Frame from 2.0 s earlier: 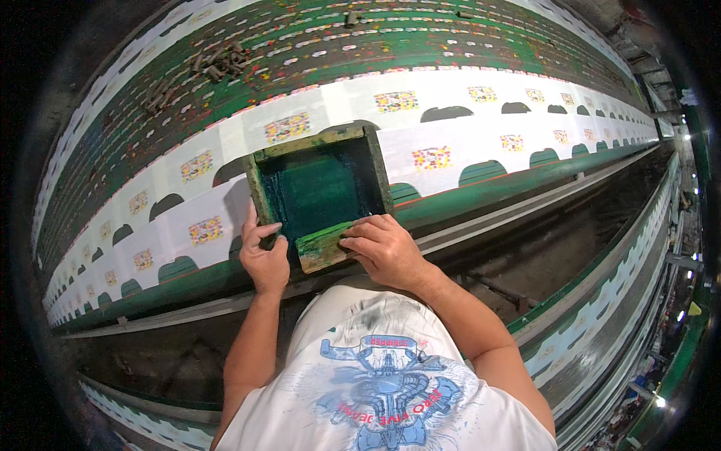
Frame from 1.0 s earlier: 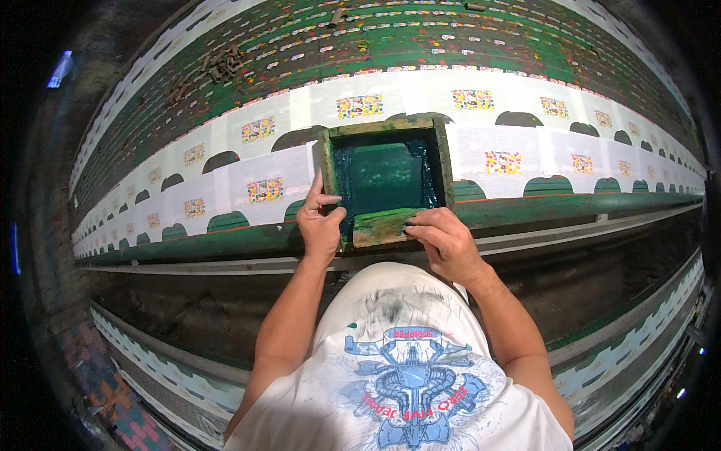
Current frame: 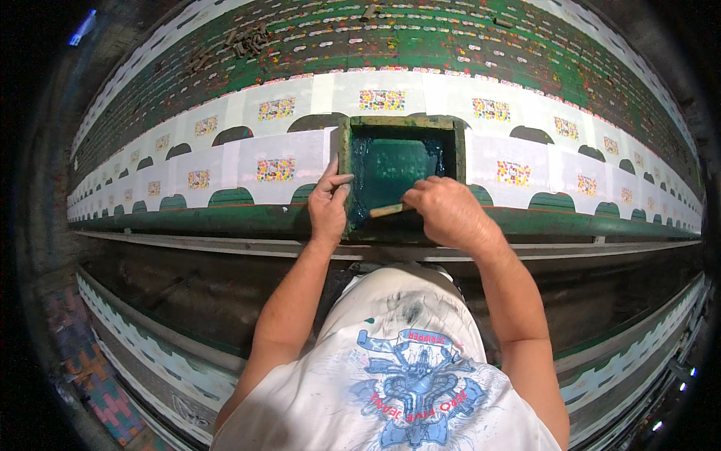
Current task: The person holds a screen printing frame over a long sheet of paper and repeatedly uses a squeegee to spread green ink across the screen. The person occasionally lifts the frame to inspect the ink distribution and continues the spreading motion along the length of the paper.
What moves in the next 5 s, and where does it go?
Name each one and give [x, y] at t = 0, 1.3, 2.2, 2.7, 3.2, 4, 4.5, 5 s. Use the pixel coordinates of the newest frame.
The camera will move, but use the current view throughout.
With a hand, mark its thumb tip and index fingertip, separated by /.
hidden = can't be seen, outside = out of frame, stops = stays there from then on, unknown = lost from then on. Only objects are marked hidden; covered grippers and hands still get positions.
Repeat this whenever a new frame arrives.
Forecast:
wooden screen printing frame: [402, 178] [405, 179] [509, 183] [513, 182] [503, 181] [512, 187] stops
ink-stained wooden squeegee: [397, 214] [396, 222] [512, 225] [519, 223] [510, 216] [514, 159] [515, 212] [517, 225]
left hand: [350, 187]/[351, 179] [359, 194]/[360, 180] [459, 199]/[462, 189] [456, 199]/[458, 188] [462, 198]/[464, 192] [471, 199]/[472, 201] [474, 202]/[475, 204] [467, 200]/[469, 200]
right hand: [428, 211]/[414, 204] [418, 235]/[403, 218] [534, 237]/[534, 227] [540, 235]/[541, 227] [535, 214]/[528, 209] [539, 161]/[521, 146] [535, 222]/[521, 206] [535, 241]/[531, 225]

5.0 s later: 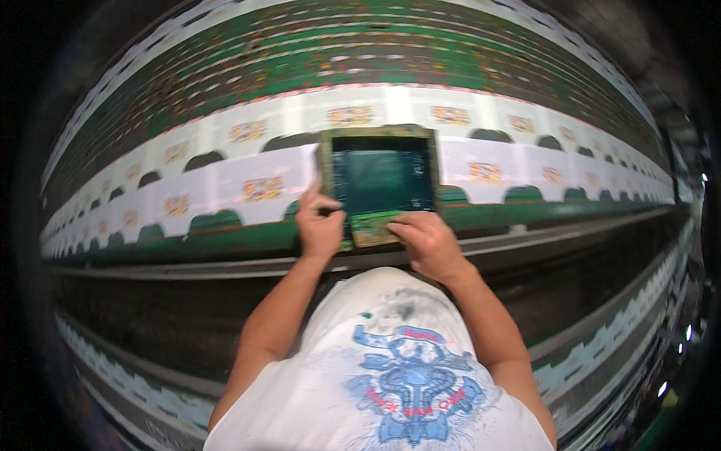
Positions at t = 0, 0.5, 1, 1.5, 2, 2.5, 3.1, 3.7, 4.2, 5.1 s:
wooden screen printing frame: [380, 187] [465, 184] [483, 184] [485, 184] [481, 184] [483, 184] [480, 185] [532, 183] [550, 186] [545, 187]
ink-stained wooden squeegee: [381, 229] [472, 221] [490, 220] [494, 218] [489, 194] [482, 175] [486, 221] [536, 217] [553, 217] [552, 186]
left hand: [336, 211]/[335, 210] [419, 202]/[422, 200] [434, 202]/[435, 200] [436, 203]/[437, 202] [444, 203]/[447, 202] [447, 204]/[450, 202] [445, 202]/[448, 196] [503, 199]/[507, 193] [517, 202]/[521, 197] [516, 196]/[519, 192]
right hand: [409, 242]/[394, 226] [489, 231]/[487, 220] [511, 232]/[506, 223] [511, 230]/[505, 218] [512, 186]/[498, 179] [505, 177]/[486, 163] [498, 240]/[492, 220] [558, 220]/[560, 207] [573, 222]/[576, 212] [565, 183]/[556, 178]

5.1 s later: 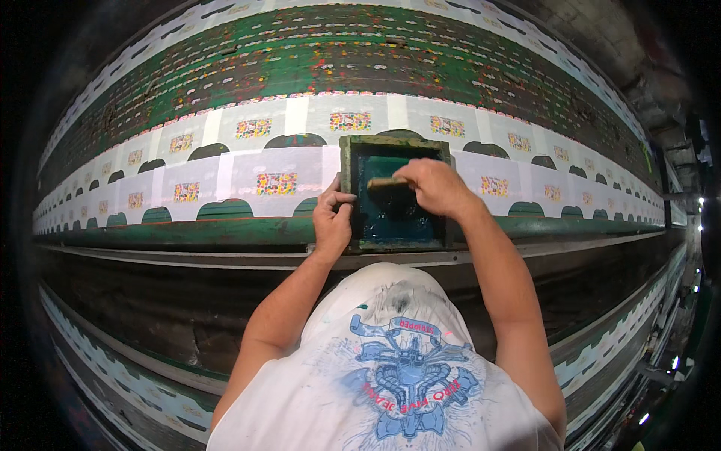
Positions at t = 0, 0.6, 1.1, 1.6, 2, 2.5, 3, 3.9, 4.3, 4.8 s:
wooden screen printing frame: [398, 193] [396, 192] [394, 191] [428, 185] [486, 191] stops
ink-stained wooden squeegee: [392, 191] [390, 195] [388, 229] [425, 227] [486, 226] [493, 224] [496, 223] [494, 224] [491, 166] [491, 208]
left hand: [347, 205]/[350, 200] [347, 206]/[350, 203] [353, 208]/[352, 189] [383, 211]/[385, 200] [446, 210]/[450, 201] [450, 210]/[453, 203] [450, 209]/[453, 204] [452, 210]/[455, 203] [452, 201]/[454, 188] [453, 203]/[455, 192]
right hand: [417, 187]/[400, 180] [415, 200]/[395, 189] [407, 243]/[393, 225] [453, 239]/[447, 227] [507, 237]/[504, 226] [515, 235]/[512, 227] [521, 235]/[515, 224] [512, 225]/[502, 217] [511, 167]/[497, 158] [511, 216]/[498, 203]

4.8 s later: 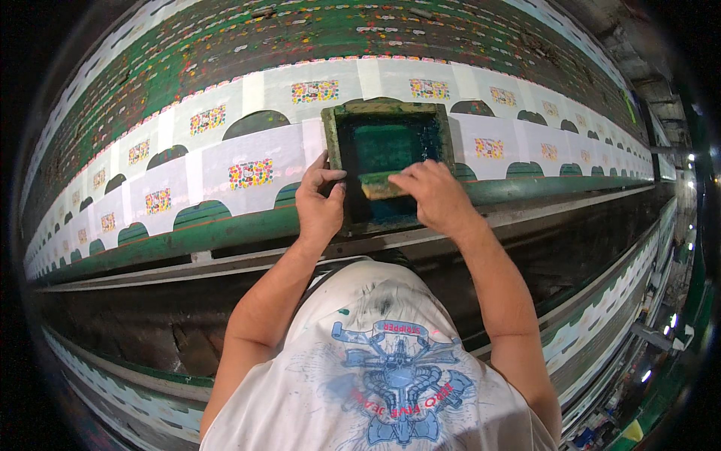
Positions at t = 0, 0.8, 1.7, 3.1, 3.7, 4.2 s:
wooden screen printing frame: [390, 167] [403, 162] [489, 161] [483, 158] [485, 160] [489, 159]
ink-stained wooden squeegee: [386, 185] [415, 214] [494, 200] [482, 130] [493, 192] [495, 199]
left hand: [341, 185]/[341, 172] [353, 192]/[356, 173] [445, 182]/[448, 174] [442, 169]/[442, 156] [446, 171]/[446, 158] [448, 181]/[452, 163]
right hand: [418, 192]/[395, 178] [458, 209]/[460, 193] [528, 206]/[529, 193] [504, 133]/[486, 122] [512, 200]/[497, 187] [512, 211]/[514, 195]

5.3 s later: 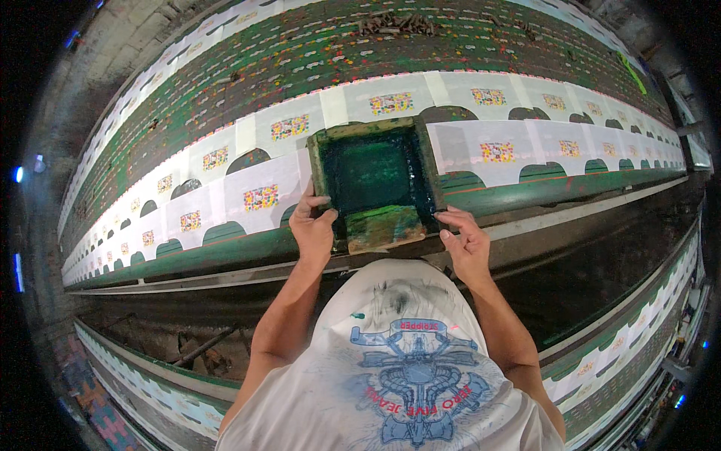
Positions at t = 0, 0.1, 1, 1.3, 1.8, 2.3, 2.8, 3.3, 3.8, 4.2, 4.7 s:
wooden screen printing frame: [375, 184] [375, 183] [377, 181] [381, 180] [383, 181] [379, 183] [424, 166] [494, 164] [497, 163] [497, 163] [490, 163]
ink-stained wooden squeegee: [384, 228] [384, 227] [374, 222] [369, 167] [377, 179] [382, 227] [431, 213] [505, 203] [509, 200] [510, 200] [506, 195]
left hand: [333, 212]/[327, 203] [333, 213]/[327, 204] [335, 211]/[330, 206] [339, 211]/[337, 207] [344, 215]/[343, 211] [342, 211]/[342, 208] [382, 199]/[378, 196] [453, 189]/[452, 186] stops
right hand: [442, 232]/[439, 217] [441, 230]/[439, 216] [401, 221]/[384, 211] [396, 157]/[377, 152] [406, 179]/[381, 170] [409, 239]/[386, 222] [451, 230]/[451, 211] [530, 214]/[525, 204] [533, 208]/[530, 199] [534, 206]/[531, 198] [530, 195]/[516, 187]

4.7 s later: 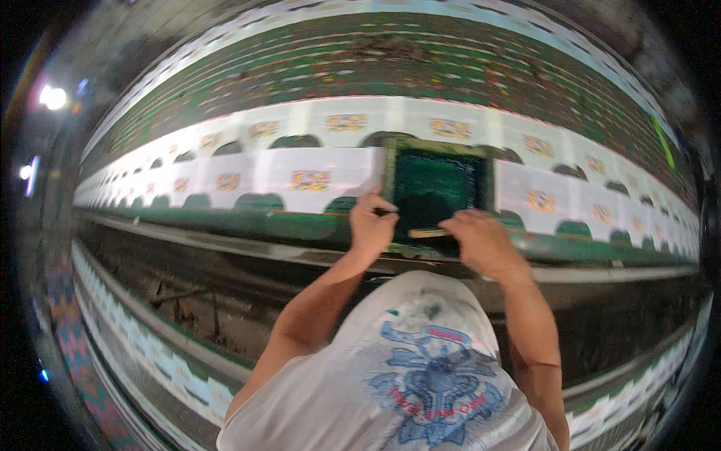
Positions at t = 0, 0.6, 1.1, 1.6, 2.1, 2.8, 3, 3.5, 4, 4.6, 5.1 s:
wooden screen printing frame: [437, 198] [439, 199] [442, 199] [441, 196] [438, 198] [532, 209] [536, 209] [537, 211] [536, 210] [523, 208] [536, 212]
ink-stained wooden squeegee: [431, 232] [437, 167] [443, 178] [438, 237] [434, 230] [535, 247] [539, 247] [540, 248] [540, 247] [536, 247] [541, 190]
left hand: [392, 217]/[389, 212] [399, 215]/[397, 214] [402, 216]/[404, 207] [402, 208]/[393, 185] [395, 219]/[398, 201] [486, 229]/[490, 217] [488, 228]/[492, 217] [494, 228]/[494, 219] [488, 227]/[490, 221] [486, 223]/[486, 219] [494, 217]/[497, 205]
right hand: [460, 239]/[446, 228] [467, 172]/[450, 160] [468, 184]/[453, 173] [465, 246]/[444, 229] [459, 244]/[455, 230] [553, 261]/[553, 246] [558, 264]/[557, 249] [558, 266]/[559, 253] [557, 265]/[559, 252] [550, 257]/[544, 248] [558, 196]/[547, 184]

